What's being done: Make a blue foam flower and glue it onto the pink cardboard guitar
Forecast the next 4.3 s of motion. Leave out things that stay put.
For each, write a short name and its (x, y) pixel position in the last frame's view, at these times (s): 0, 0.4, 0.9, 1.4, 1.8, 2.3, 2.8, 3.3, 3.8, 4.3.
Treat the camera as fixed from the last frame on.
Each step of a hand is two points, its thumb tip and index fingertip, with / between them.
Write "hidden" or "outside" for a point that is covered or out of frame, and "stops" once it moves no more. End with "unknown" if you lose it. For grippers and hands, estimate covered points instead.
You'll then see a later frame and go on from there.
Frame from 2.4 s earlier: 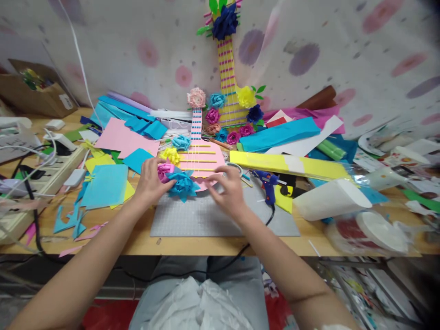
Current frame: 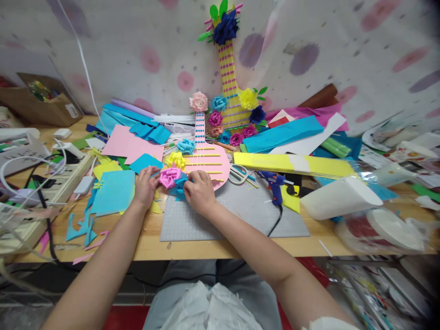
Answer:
left hand: (151, 165)/(155, 169) (180, 187)/(180, 185) (184, 187)/(185, 190) (184, 185)/(185, 189) (183, 186)/(181, 187) (184, 187)/(175, 169) (182, 184)/(173, 169) (180, 184)/(169, 169) (181, 183)/(172, 168) (182, 184)/(174, 168)
right hand: (184, 187)/(184, 190) (189, 188)/(190, 185) (227, 177)/(225, 176) (234, 177)/(233, 177) (235, 177)/(233, 178) (236, 178)/(234, 178) (236, 177)/(234, 178) stops

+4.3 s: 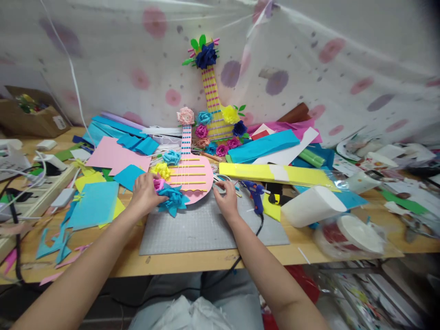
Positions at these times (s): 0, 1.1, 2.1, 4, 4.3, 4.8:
pink cardboard guitar with flowers: (186, 174) (186, 174) (186, 170) (178, 148) (178, 176) (178, 186)
left hand: (166, 196)/(159, 180) (165, 196)/(155, 171) (122, 171)/(126, 168) (123, 173)/(125, 173) (93, 178)/(97, 177) (113, 170)/(109, 168)
right hand: (215, 188)/(215, 186) (206, 176)/(204, 174) (206, 174)/(209, 171) (198, 157)/(199, 155) (201, 178)/(203, 174) (202, 187)/(201, 186)

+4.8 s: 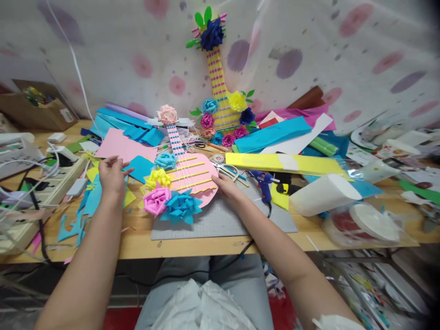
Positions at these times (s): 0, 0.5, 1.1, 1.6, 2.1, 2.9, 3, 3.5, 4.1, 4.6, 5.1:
left hand: (121, 159)/(117, 157) (137, 158)/(127, 151) (123, 156)/(114, 150) unknown
right hand: (209, 176)/(207, 175) (209, 174)/(206, 174) (209, 169)/(205, 172) (211, 164)/(209, 170) (226, 165)/(224, 170) (233, 167)/(236, 179) (233, 167)/(236, 179) (232, 168)/(236, 180) (228, 167)/(232, 178) (232, 164)/(236, 177) (228, 167)/(231, 178)

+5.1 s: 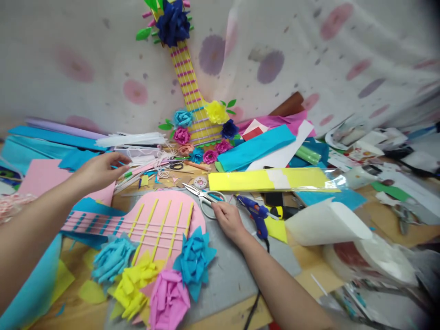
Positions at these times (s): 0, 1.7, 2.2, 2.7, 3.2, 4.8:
magenta crepe paper sheet: (289, 123) (289, 123) (289, 123) (289, 123) (285, 130) (254, 135)
brown crepe paper sheet: (289, 105) (289, 105) (289, 105) (289, 105) (288, 107) (221, 122)
long folded blue crepe paper: (256, 148) (256, 148) (262, 146) (274, 151) (305, 160) (305, 160)
left hand: (129, 168)/(129, 165) (153, 199)/(145, 191) (164, 187)/(157, 178) (174, 186)/(168, 177) (157, 177)/(152, 170) (207, 182)/(200, 178)
right hand: (213, 204)/(218, 217) (206, 223)/(200, 211) (245, 161)/(238, 151) (247, 165)/(242, 160) (243, 133)/(238, 132) (270, 114)/(271, 111)

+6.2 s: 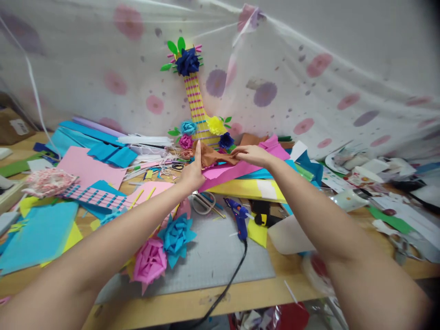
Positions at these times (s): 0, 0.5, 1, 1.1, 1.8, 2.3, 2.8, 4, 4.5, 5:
pink cardboard guitar with flowers: (146, 197) (146, 197) (146, 197) (146, 197) (146, 197) (146, 197) (146, 197) (148, 209) (139, 203) (130, 198)
magenta crepe paper sheet: (234, 171) (225, 174) (225, 164) (218, 164) (192, 170) (171, 169) (143, 119) (226, 176) (219, 183) (191, 181)
brown crepe paper sheet: (217, 157) (217, 155) (273, 117) (310, 93) (281, 166) (284, 173) stops
left hand: (208, 176)/(198, 149) (206, 175)/(197, 148) (183, 160)/(174, 146) (176, 160)/(168, 147) (146, 164)/(150, 145) (134, 161)/(131, 137) (90, 129)/(98, 132) (100, 207)/(118, 185) (111, 193)/(122, 183) unknown
right hand: (233, 157)/(230, 158) (229, 167)/(221, 155) (298, 121)/(298, 112) (316, 112)/(318, 100) (257, 165)/(261, 152) (197, 167)/(195, 164) (170, 132)/(171, 128) (240, 133)/(244, 133) (234, 139)/(239, 138) (214, 149)/(218, 147)

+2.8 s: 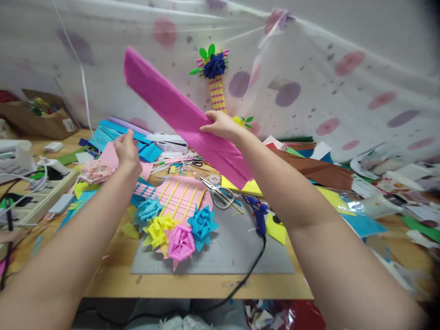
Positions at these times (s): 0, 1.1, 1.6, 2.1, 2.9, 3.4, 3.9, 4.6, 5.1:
pink cardboard guitar with flowers: (175, 200) (175, 198) (167, 192) (161, 187) (149, 178) stops
magenta crepe paper sheet: (187, 117) (250, 171) (243, 178) (217, 174) (245, 148) (225, 184) (222, 184) (240, 178) (240, 178)
stack of light blue squares: (81, 204) (81, 204) (81, 204) (81, 204) (81, 204) (81, 204) (89, 217) (149, 198) (202, 196)
left hand: (134, 126)/(137, 129) (138, 193)/(151, 175) (145, 182)/(154, 174) unknown
right hand: (200, 130)/(200, 125) (265, 131)/(269, 131) (259, 137)/(263, 136) (238, 146)/(241, 144) (242, 150)/(252, 132) (245, 161)/(250, 157) (236, 161)/(252, 152) (163, 201)/(165, 174) (203, 192)/(202, 184)

